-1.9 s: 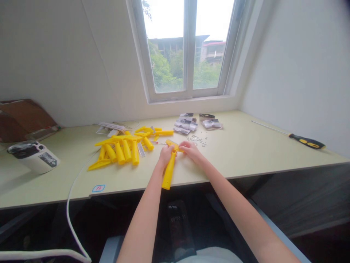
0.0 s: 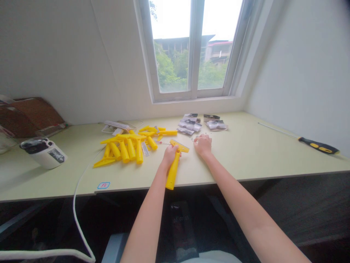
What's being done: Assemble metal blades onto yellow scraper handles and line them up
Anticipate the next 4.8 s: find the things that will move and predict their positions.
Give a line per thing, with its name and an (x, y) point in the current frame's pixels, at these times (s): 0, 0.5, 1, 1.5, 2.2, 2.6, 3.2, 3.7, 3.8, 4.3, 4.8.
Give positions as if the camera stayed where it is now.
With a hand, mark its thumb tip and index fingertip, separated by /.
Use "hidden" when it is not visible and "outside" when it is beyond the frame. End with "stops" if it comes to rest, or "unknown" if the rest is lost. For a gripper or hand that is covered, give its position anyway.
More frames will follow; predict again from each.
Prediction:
yellow scraper handle: (174, 165) (174, 165) (174, 166) (174, 165) (178, 164) (180, 159) (179, 158) (176, 156) (173, 153) (171, 154) (170, 156)
left hand: (178, 145)/(179, 148) (178, 146)/(180, 149) (179, 146)/(180, 149) (179, 146)/(180, 149) (183, 154)/(183, 145) (183, 160)/(187, 147) (182, 159)/(190, 147) (181, 150)/(179, 137) (178, 148)/(174, 137) (175, 148)/(172, 139) (176, 150)/(176, 141)
right hand: (196, 142)/(194, 143) (177, 143)/(176, 144) (177, 144)/(176, 143) (182, 146)/(182, 149) (185, 145)/(185, 146) unknown

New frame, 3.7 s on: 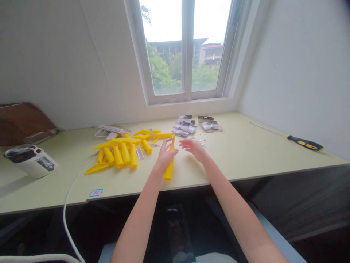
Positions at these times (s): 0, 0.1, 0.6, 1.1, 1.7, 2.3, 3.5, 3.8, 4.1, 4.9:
right hand: (187, 139)/(181, 142) (193, 142)/(190, 142) (203, 147)/(201, 149) (201, 147)/(201, 148) (200, 146)/(198, 149) (194, 143)/(191, 143) (180, 148)/(180, 148) stops

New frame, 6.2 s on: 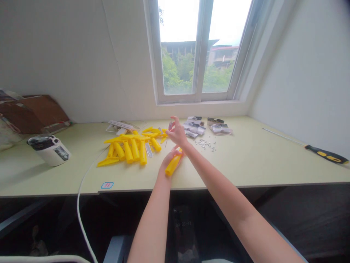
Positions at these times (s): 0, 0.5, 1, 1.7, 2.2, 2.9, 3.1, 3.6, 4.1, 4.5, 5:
small clear-handled screwdriver: (167, 137) (203, 140) stops
right hand: (170, 131)/(170, 120) (208, 139)/(209, 134) (205, 140)/(205, 136) (210, 139)/(206, 134) (210, 139)/(206, 139) (208, 139)/(206, 138) (210, 140)/(206, 134) (207, 139)/(206, 141) (208, 140)/(205, 138) stops

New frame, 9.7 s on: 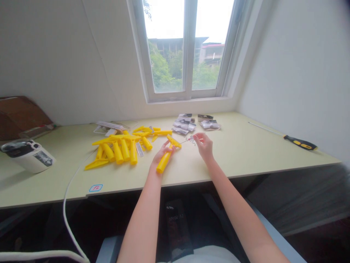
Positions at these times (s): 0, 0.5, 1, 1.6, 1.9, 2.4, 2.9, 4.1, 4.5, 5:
small clear-handled screwdriver: (190, 139) (190, 139) (190, 139) (191, 139) (191, 139) (190, 139) (190, 139) (188, 146) stops
right hand: (195, 136)/(195, 136) (194, 136)/(194, 136) (195, 136)/(195, 139) (196, 136)/(193, 135) (195, 136)/(195, 138) (196, 136)/(194, 135) (195, 136)/(195, 137) (192, 147)/(190, 147) (201, 145)/(197, 142) (197, 143)/(194, 143)

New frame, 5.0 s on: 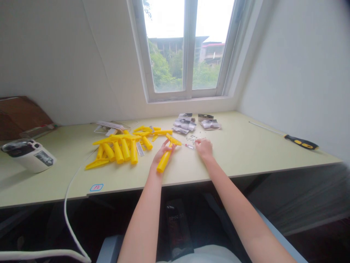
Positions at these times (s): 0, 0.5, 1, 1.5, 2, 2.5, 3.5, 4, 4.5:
small clear-handled screwdriver: (187, 145) (187, 145) (187, 145) (187, 145) hidden hidden (187, 147) (190, 142) (189, 138)
right hand: (197, 143)/(194, 143) (193, 143)/(190, 144) (195, 143)/(191, 143) (195, 143)/(192, 143) (175, 138)/(175, 138) (174, 138)/(174, 139) (189, 143)/(191, 142) (190, 142)/(191, 144) (194, 139)/(190, 138)

